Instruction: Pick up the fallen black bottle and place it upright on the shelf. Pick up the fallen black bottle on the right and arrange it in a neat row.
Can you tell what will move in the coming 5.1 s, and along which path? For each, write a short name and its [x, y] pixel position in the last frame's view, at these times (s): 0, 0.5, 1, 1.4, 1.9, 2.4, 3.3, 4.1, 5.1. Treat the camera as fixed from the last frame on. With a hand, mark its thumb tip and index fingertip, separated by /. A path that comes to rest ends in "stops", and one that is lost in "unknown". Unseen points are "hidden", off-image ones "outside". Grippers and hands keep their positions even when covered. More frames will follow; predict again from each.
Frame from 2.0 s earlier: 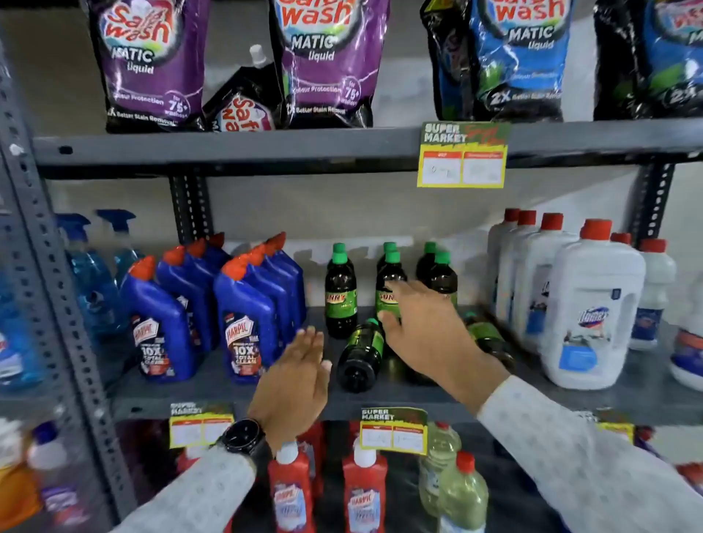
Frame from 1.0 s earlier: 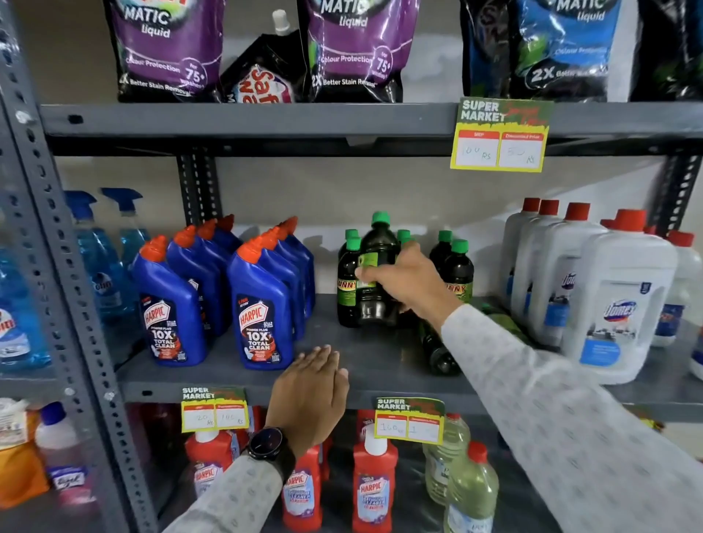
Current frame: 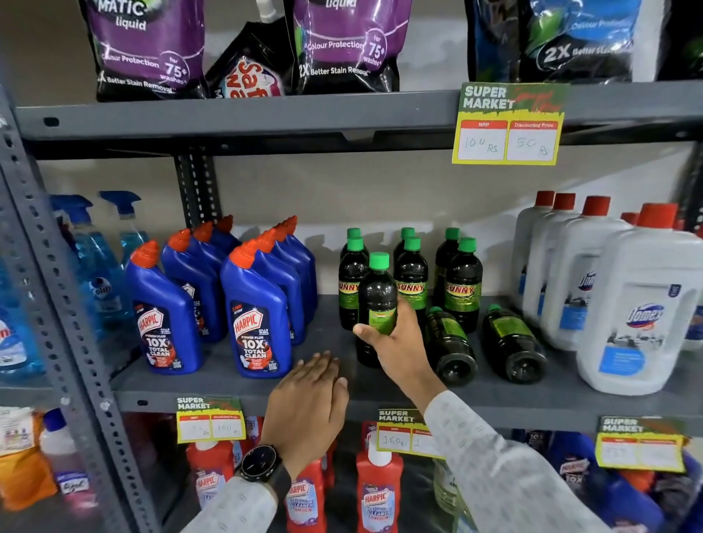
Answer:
black Sunny bottle with green cap: [448, 346] [448, 346] [448, 346] [448, 346] [449, 349] [449, 288] [439, 309] stops
left hand: [341, 377]/[339, 358] [342, 377]/[338, 357] [342, 377]/[338, 359] [342, 374]/[337, 351] [349, 369]/[340, 349] [348, 368]/[341, 347] stops
right hand: [352, 329]/[376, 295] [349, 335]/[380, 293] [360, 340]/[386, 298] [372, 325]/[417, 275] [417, 336]/[443, 337] [426, 287]/[453, 285] [427, 323]/[454, 286] [422, 328]/[445, 293] [455, 312]/[483, 277]

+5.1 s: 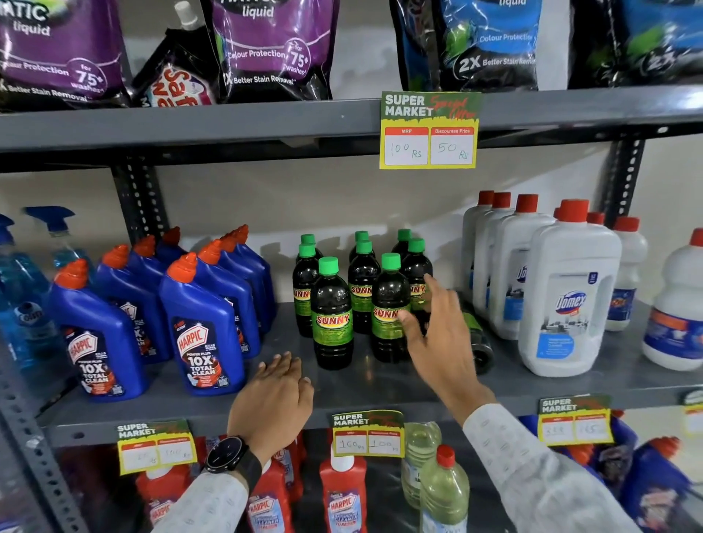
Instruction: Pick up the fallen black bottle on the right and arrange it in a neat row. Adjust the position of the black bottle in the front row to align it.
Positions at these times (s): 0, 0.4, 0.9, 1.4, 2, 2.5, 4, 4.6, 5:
black Sunny bottle with green cap: [332, 314] [332, 314] [332, 314] [332, 314] [332, 314] [332, 314] [323, 318] [303, 331] [301, 330]
black Sunny bottle with green cap: [390, 309] [390, 309] [390, 309] [390, 309] [390, 309] [390, 309] [384, 313] [377, 323] [374, 325]
black Sunny bottle with green cap: [477, 340] [463, 341] [458, 312] [447, 298] [449, 306] stops
left hand: [303, 375]/[296, 352] [303, 375]/[296, 353] [304, 375]/[296, 352] [304, 376]/[296, 352] [302, 375]/[296, 352] [303, 374]/[296, 351] [338, 360]/[311, 322] [312, 383]/[289, 330] [311, 379]/[287, 331]
right hand: [403, 312]/[427, 277] [440, 329]/[458, 326] [441, 304]/[464, 312] [422, 316]/[464, 292] [440, 325]/[455, 288] [426, 326]/[454, 292] [371, 353]/[395, 323] [371, 375]/[390, 326] [370, 377]/[383, 330]

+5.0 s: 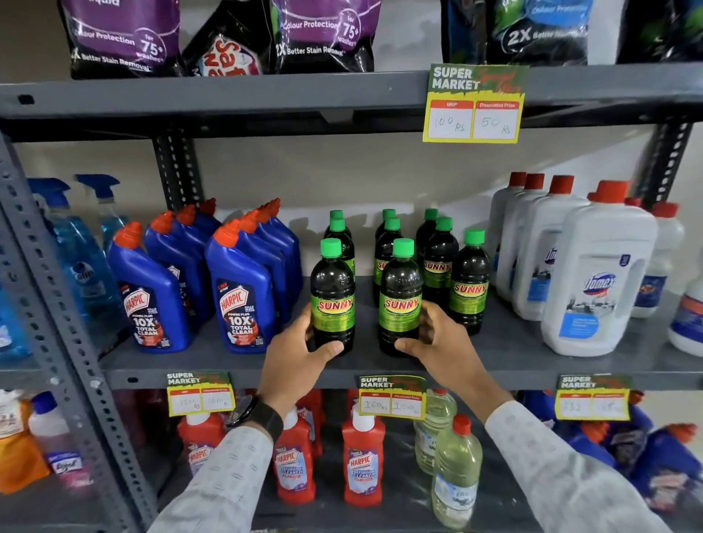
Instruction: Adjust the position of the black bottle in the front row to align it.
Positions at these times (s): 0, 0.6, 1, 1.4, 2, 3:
black Sunny bottle with green cap: [469, 284] [469, 284] [470, 282] [468, 294] [464, 295] [462, 298]
left hand: [341, 343]/[319, 298] [377, 340]/[353, 305] [418, 339]/[393, 291] [413, 337]/[384, 292] [412, 345]/[383, 293] [408, 346]/[381, 294]
right hand: [395, 345]/[409, 303] [408, 336]/[426, 291] [450, 322]/[484, 291] [454, 337]/[476, 302] [452, 341]/[472, 296] [452, 340]/[467, 296]

